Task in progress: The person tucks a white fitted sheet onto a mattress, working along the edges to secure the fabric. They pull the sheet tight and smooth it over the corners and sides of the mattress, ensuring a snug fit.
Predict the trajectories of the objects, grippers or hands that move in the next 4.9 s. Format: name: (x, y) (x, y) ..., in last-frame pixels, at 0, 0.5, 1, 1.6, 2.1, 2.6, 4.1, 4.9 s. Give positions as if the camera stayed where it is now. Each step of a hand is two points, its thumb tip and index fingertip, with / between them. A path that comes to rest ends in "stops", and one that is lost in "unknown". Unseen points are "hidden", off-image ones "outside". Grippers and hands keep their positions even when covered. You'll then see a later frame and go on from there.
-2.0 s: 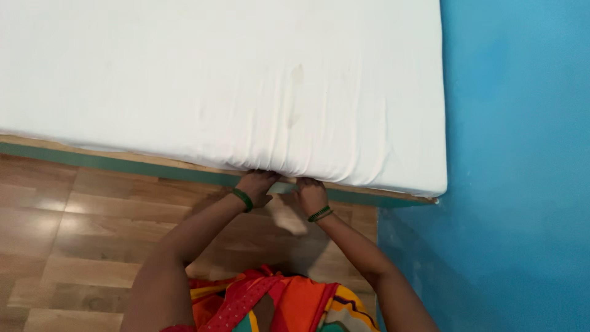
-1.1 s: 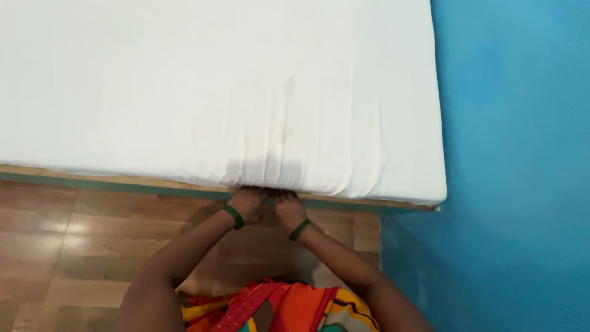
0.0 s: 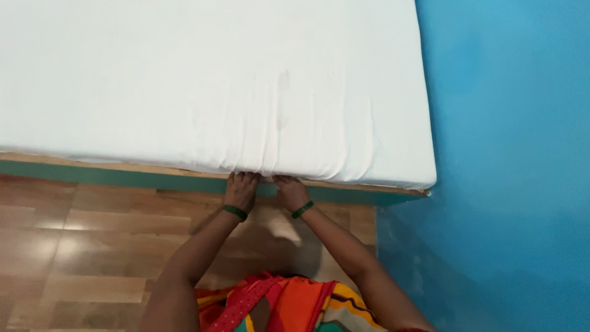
white fitted sheet: (230, 88) (230, 87) (234, 95) (242, 99) (242, 96) (241, 94) (243, 95) (255, 102)
left hand: (251, 185)/(257, 173) (250, 182)/(254, 173) (290, 187)/(289, 182) (309, 180)/(309, 174) (305, 181)/(304, 173) (324, 176)/(322, 173) (327, 176)/(329, 165) (319, 174)/(323, 169)
right hand: (281, 189)/(274, 176) (318, 188)/(314, 180) (322, 183)/(321, 178) (326, 184)/(325, 175) (332, 176)/(333, 179) (333, 177)/(332, 173) (356, 169)/(355, 169) (345, 174)/(347, 168)

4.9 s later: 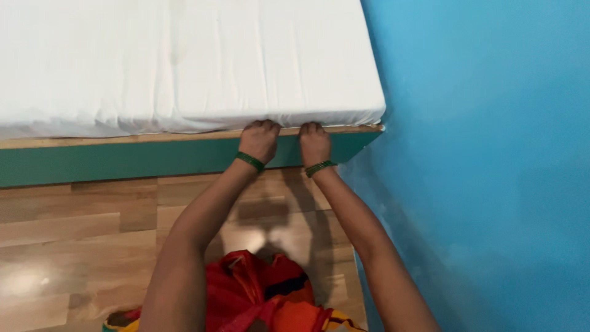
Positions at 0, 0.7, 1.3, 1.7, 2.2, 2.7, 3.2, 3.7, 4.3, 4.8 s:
white fitted sheet: (171, 52) (153, 42) (141, 39) (148, 37) (143, 34) (135, 34) (142, 44) (146, 39) stops
left hand: (271, 137)/(276, 131) (282, 143)/(285, 136) (271, 140)/(272, 134) (283, 147)/(276, 139) (299, 113)/(305, 124) (304, 120)/(310, 130) (310, 114)/(316, 131) (310, 120)/(315, 134) (274, 109)/(283, 124) (277, 118)/(283, 133)
right hand: (305, 135)/(306, 127) (301, 147)/(313, 137) (300, 142)/(309, 133) (356, 102)/(343, 114) (349, 110)/(345, 122) (353, 115)/(351, 123) (371, 108)/(360, 119) (376, 122)/(370, 129) (319, 110)/(308, 120) (325, 117)/(318, 125)

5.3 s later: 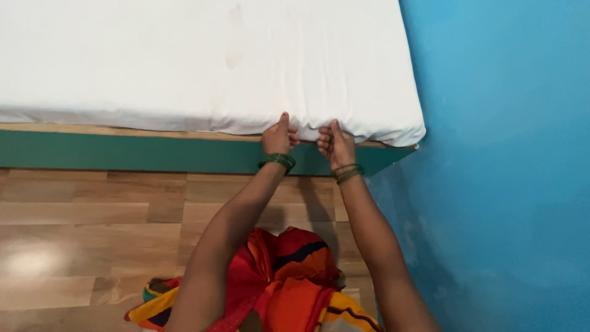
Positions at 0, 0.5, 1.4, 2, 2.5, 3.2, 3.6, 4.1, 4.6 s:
left hand: (287, 115)/(296, 131) (285, 139)/(289, 151) (270, 133)/(272, 144) (328, 152)/(334, 136) (330, 145)/(335, 131) (344, 145)/(348, 132) (352, 134)/(348, 130) (350, 137)/(350, 133) (334, 153)/(343, 138)
right hand: (335, 121)/(324, 132) (334, 128)/(330, 136) (324, 135)/(324, 141) (356, 147)/(361, 130) (373, 143)/(372, 128) (367, 139)/(362, 134) (369, 144)/(365, 130) (359, 144)/(360, 130) (356, 140)/(360, 135)

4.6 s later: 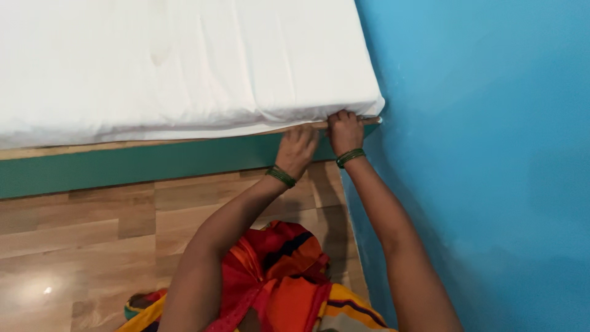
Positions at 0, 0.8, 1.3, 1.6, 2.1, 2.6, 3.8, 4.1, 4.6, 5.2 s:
left hand: (306, 145)/(313, 129) (297, 126)/(297, 122) (291, 139)/(297, 125) (291, 141)/(297, 122) (261, 134)/(261, 124) (270, 129)/(270, 126) (236, 138)/(237, 128) (246, 129)/(245, 124) (247, 131)/(247, 128) (231, 145)/(229, 133)
right hand: (329, 129)/(332, 123) (318, 132)/(317, 120) (305, 131)/(306, 127) (305, 126)/(305, 124) (306, 137)/(308, 127) (289, 142)/(286, 128) (287, 135)/(289, 127) (287, 138)/(292, 119) (260, 142)/(258, 126) (256, 140)/(261, 129)

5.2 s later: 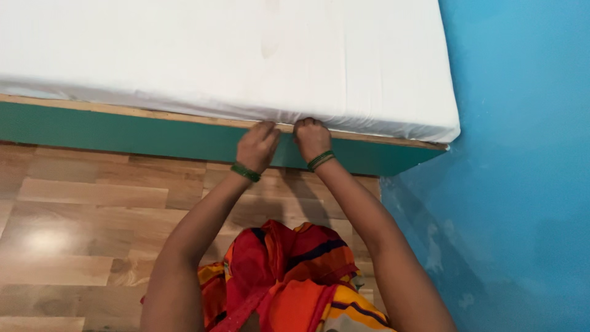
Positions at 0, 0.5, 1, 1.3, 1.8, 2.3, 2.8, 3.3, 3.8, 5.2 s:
white fitted sheet: (223, 39) (221, 37) (219, 33) (225, 34) (226, 24) (227, 26) (227, 29) (231, 33) (220, 25) (224, 33)
left hand: (276, 138)/(277, 128) (247, 124)/(249, 119) (248, 122)/(246, 119) (247, 126)/(247, 122) (258, 128)/(251, 125) (299, 104)/(302, 120) (293, 118)/(295, 131) (274, 102)/(280, 122) (248, 108)/(252, 123) (246, 137)/(246, 118)
right hand: (296, 138)/(302, 129) (299, 136)/(303, 130) (305, 141)/(309, 124) (303, 139)/(312, 132) (307, 144)/(313, 130) (331, 110)/(324, 122) (327, 118)/(322, 130) (322, 112)/(312, 126) (304, 116)/(298, 128) (293, 141)/(295, 127)

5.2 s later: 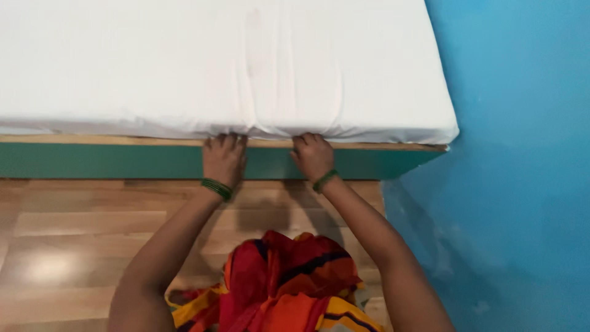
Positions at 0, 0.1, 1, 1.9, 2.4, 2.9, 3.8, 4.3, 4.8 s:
white fitted sheet: (216, 50) (215, 46) (194, 34) (209, 48) (204, 48) (203, 45) (197, 42) (202, 42) (197, 39)
left hand: (244, 154)/(244, 134) (246, 158)/(248, 135) (241, 162)/(247, 136) (222, 146)/(228, 131) (224, 141)/(226, 136) (230, 140)/(230, 137) (188, 137)/(199, 121) (201, 130)/(207, 124) (200, 133)/(207, 124)
right hand: (293, 154)/(295, 140) (297, 154)/(299, 140) (261, 152)/(263, 144) (264, 152)/(267, 140) (259, 158)/(262, 136) (247, 141)/(248, 138) (256, 139)/(259, 129) (258, 141)/(262, 129) (224, 136)/(223, 128)

